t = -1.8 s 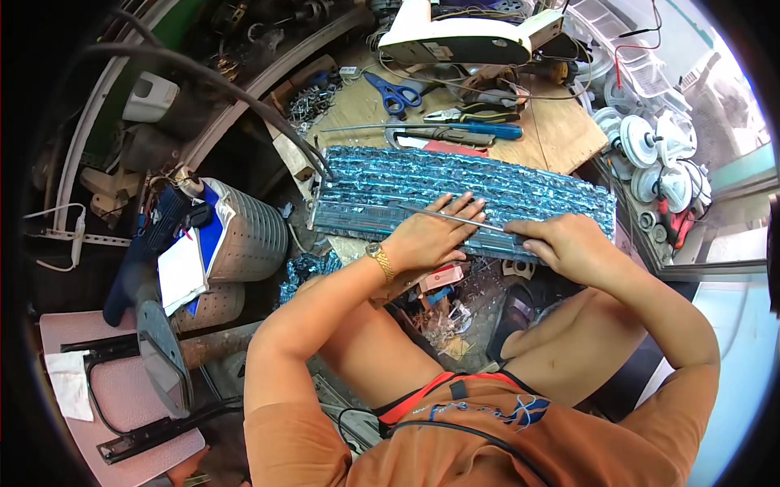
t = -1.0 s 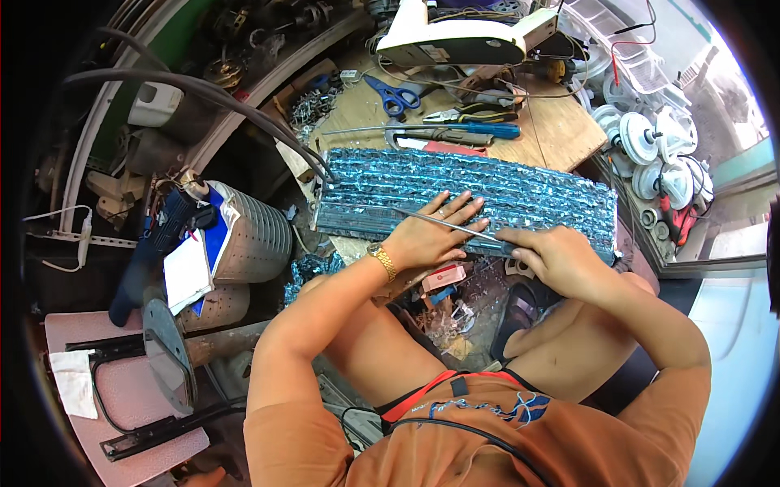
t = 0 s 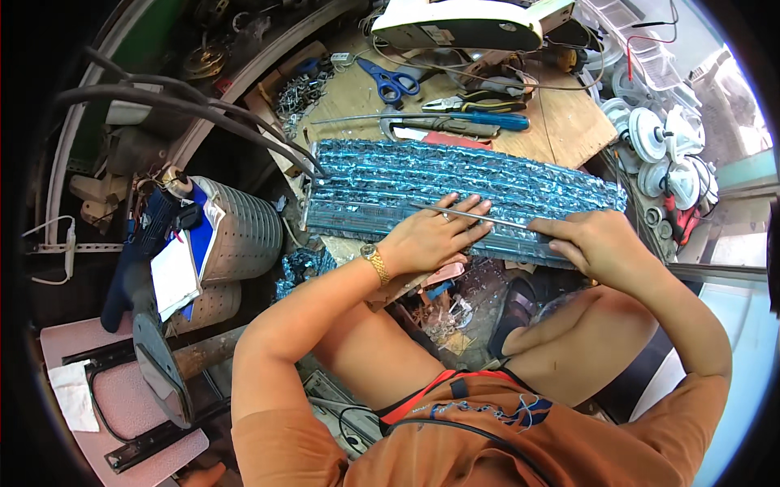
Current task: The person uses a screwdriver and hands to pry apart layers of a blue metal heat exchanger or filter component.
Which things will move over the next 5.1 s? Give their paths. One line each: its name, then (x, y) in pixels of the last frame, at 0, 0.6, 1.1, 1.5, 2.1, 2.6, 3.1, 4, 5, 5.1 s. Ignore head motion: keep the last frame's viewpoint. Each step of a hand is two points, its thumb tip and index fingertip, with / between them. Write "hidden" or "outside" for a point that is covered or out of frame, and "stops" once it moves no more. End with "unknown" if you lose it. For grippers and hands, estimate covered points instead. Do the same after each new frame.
screwdriver with black and blue handle: (518, 226) (533, 221) (536, 239) (518, 250) (529, 245) (510, 241) (521, 241) (495, 246) (473, 248) (473, 247)
left hand: (464, 259)/(489, 225) (464, 258)/(492, 222) (476, 263)/(513, 231) (480, 266)/(512, 238) (483, 247)/(510, 232) (482, 252)/(506, 237) (485, 263)/(513, 238) (479, 257)/(510, 236) (484, 256)/(517, 234) (486, 256)/(517, 235)
right hand: (556, 249)/(537, 227) (557, 244)/(539, 221) (570, 260)/(554, 238) (551, 273)/(533, 251) (560, 262)/(542, 241) (542, 262)/(525, 243) (559, 266)/(539, 244) (519, 266)/(505, 247) (498, 267)/(482, 247) (500, 269)/(484, 249)

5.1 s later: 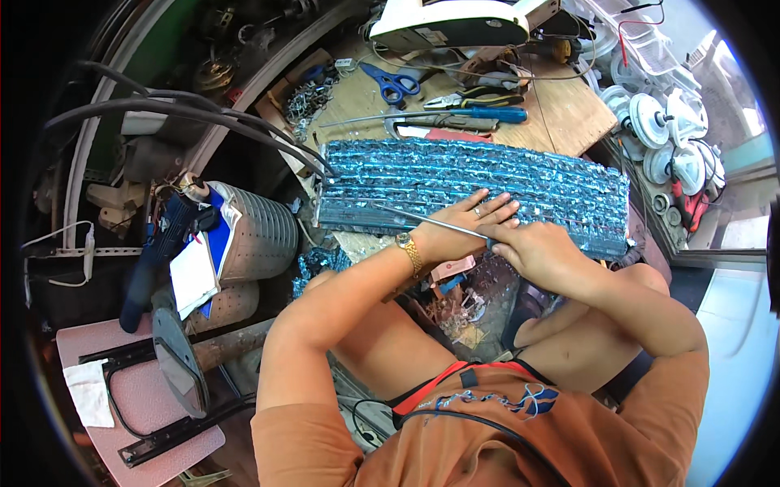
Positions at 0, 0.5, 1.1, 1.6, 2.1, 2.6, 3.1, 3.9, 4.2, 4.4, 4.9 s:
blue finned heat exchanger: (478, 190) (475, 188) (487, 190) (499, 194) (499, 194) (489, 183) (489, 179) (484, 185) (484, 188) (490, 185) (498, 188)
screwdriver with black and blue handle: (473, 234) (505, 236) (543, 227) (625, 310) (629, 294) (625, 286) (629, 296) (618, 276) (609, 284) (586, 293) (557, 292)
left hand: (488, 244)/(517, 222) (484, 239)/(511, 217) (475, 247)/(510, 215) (537, 233)/(555, 172) (543, 242)/(558, 183) (548, 219)/(554, 176) (526, 152)/(517, 134) (526, 155)/(515, 138) (526, 157)/(518, 139) (525, 154)/(517, 136) (517, 154)/(509, 138)
right hand: (499, 254)/(483, 235) (530, 256)/(511, 233) (579, 271)/(579, 240) (636, 350)/(640, 326) (644, 329)/(643, 306) (635, 323)/(638, 294) (633, 336)/(637, 304) (615, 329)/(627, 296) (615, 336)/(622, 302) (588, 350)/(594, 319) (556, 333)/(572, 310)

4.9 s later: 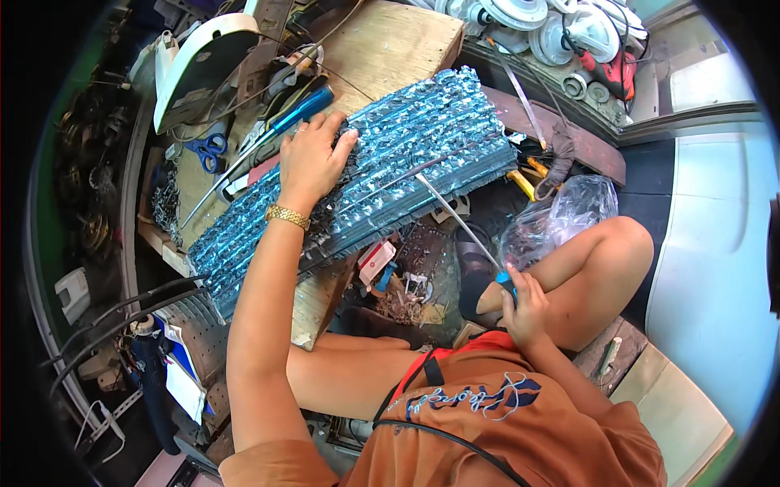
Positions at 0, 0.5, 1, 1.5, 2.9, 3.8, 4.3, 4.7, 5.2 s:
blue finned heat exchanger: (353, 183) (338, 179) (322, 189) (322, 189) (330, 195) (329, 181) (324, 187) (314, 192) (311, 200)
screwdriver with black and blue handle: (483, 250) (478, 225) (445, 277) (407, 268) (418, 270) (399, 282) (346, 295) (320, 303) (310, 313)
left hand: (352, 135)/(340, 120) (352, 127)/(338, 114) (268, 177)/(261, 164) (273, 179)/(258, 166) (267, 180)/(259, 181) (242, 198)/(228, 188) (248, 199)/(239, 194) stops
right hand: (503, 292)/(507, 265) (498, 272)/(503, 236) (495, 319)/(469, 285) (455, 303)/(417, 271) (458, 304)/(433, 284) (450, 316)/(418, 290) (386, 325)/(360, 303) (344, 329)/(324, 303) (329, 349)/(318, 320)

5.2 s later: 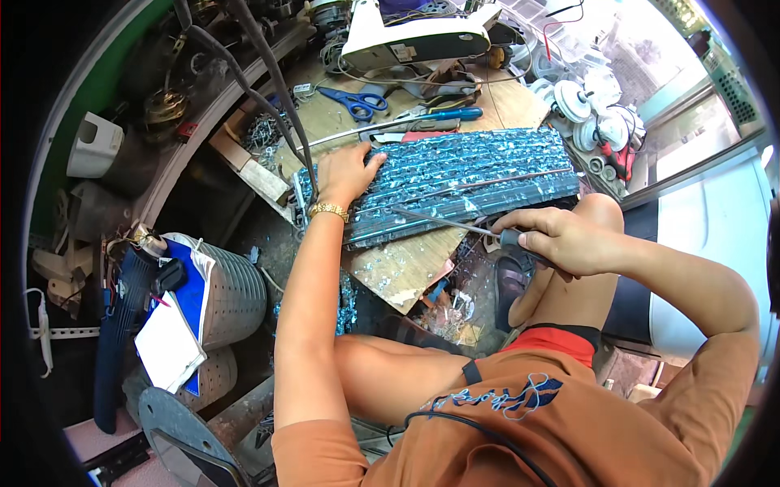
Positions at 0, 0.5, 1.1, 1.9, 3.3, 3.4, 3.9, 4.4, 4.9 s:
blue finned heat exchanger: (439, 181) (437, 183) (438, 187) (480, 182) (458, 176) (453, 173) (450, 177) (452, 185) (436, 178)
screwdriver with black and blue handle: (485, 231) (468, 222) (455, 265) (573, 257) (461, 152) (455, 150) (457, 153) (454, 158) (496, 221)
left hand: (385, 159)/(367, 155) (388, 157)/(373, 151) (385, 161)/(371, 156) (476, 183)/(463, 164) (459, 178)/(435, 181) (450, 180)/(428, 185) (357, 144)/(358, 171) (354, 179)/(342, 165) (298, 195)/(296, 197)
right hand: (521, 245)/(498, 234) (498, 238)/(481, 233) (481, 293)/(470, 270) (578, 295)/(576, 271) (477, 164)/(481, 138) (454, 170)/(452, 136) (405, 207)/(392, 175) (442, 195)/(436, 157) (525, 241)/(509, 211)

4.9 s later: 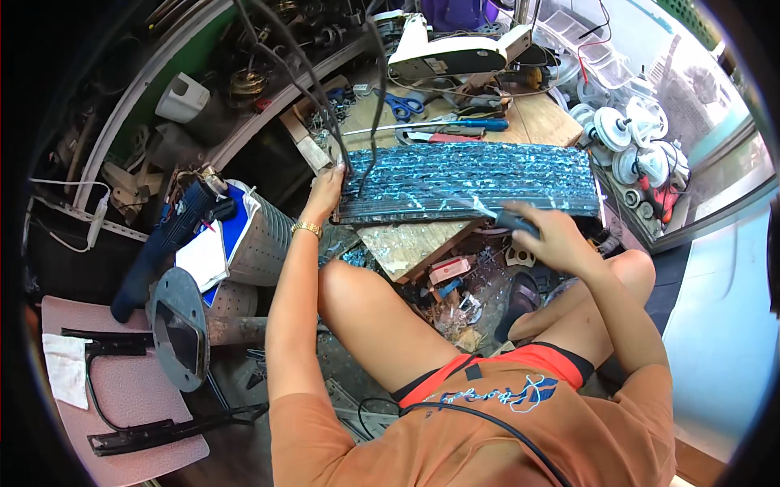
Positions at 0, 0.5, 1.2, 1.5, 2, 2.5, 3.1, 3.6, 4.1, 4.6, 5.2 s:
blue finned heat exchanger: (468, 180) (480, 182) (474, 187) (477, 185) (473, 184) (472, 166) (484, 156) (475, 163) (449, 171) (449, 170) (465, 193)
screwdriver with black and blue handle: (490, 213) (443, 249) (410, 233) (414, 247) (432, 252) (447, 252) (456, 149) (456, 149) (456, 149) (418, 158) (450, 101)
left hand: (341, 167)/(341, 170) (362, 179)/(358, 159) (364, 188)/(366, 171) (364, 186)/(367, 169) (356, 185)/(365, 169) (344, 181)/(340, 160) (373, 169)/(375, 177) (340, 173)/(349, 189) (302, 183)/(314, 201) (333, 197)/(305, 183) (331, 190)/(329, 184)
right hand: (515, 237)/(504, 207) (474, 276)/(459, 247) (445, 263)/(439, 235) (457, 293)/(440, 258) (464, 285)/(451, 264) (478, 276)/(474, 244) (390, 158)/(391, 139) (379, 169)/(379, 143) (352, 181)/(354, 157) (429, 190)/(428, 156) (459, 113)/(446, 106)

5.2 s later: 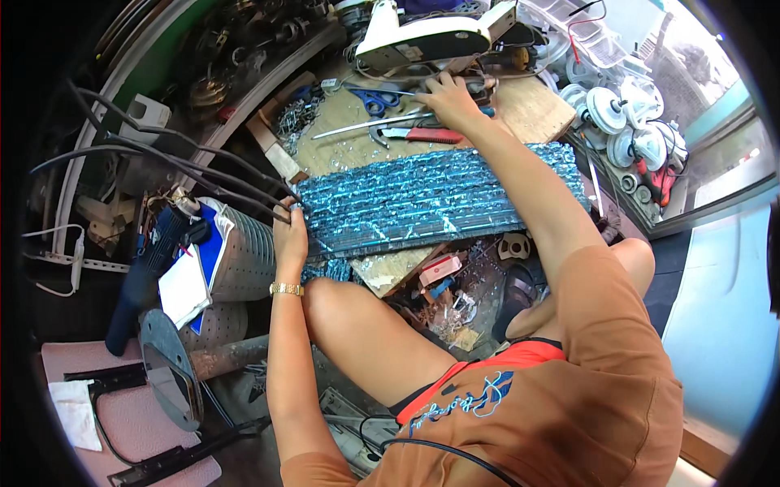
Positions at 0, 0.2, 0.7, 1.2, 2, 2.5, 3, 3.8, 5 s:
blue finned heat exchanger: (441, 195) (426, 202) (416, 210) (447, 197) (447, 202) (413, 184) (348, 199) (335, 207) hidden
screwdriver with black and blue handle: (417, 95) (392, 107) (413, 109) stops
red utility knife: (428, 134) (428, 134) (509, 140) (579, 152) (579, 193) (583, 201) (457, 180) (445, 183) (457, 181)
left hand: (297, 208)/(295, 201) (294, 222)/(279, 214) (520, 289)/(517, 239) (358, 193)/(327, 200) (261, 184)/(264, 182) (264, 159)/(249, 158) (346, 148)/(336, 131) (360, 154)/(336, 133) unknown
right hand: (428, 107)/(413, 100) (398, 139)/(398, 131) (417, 115)/(421, 104) (562, 158)/(578, 157) (557, 199)/(567, 195) (565, 206)/(564, 206) (383, 188)/(384, 180) (375, 194)/(376, 190) (379, 191)/(387, 185)

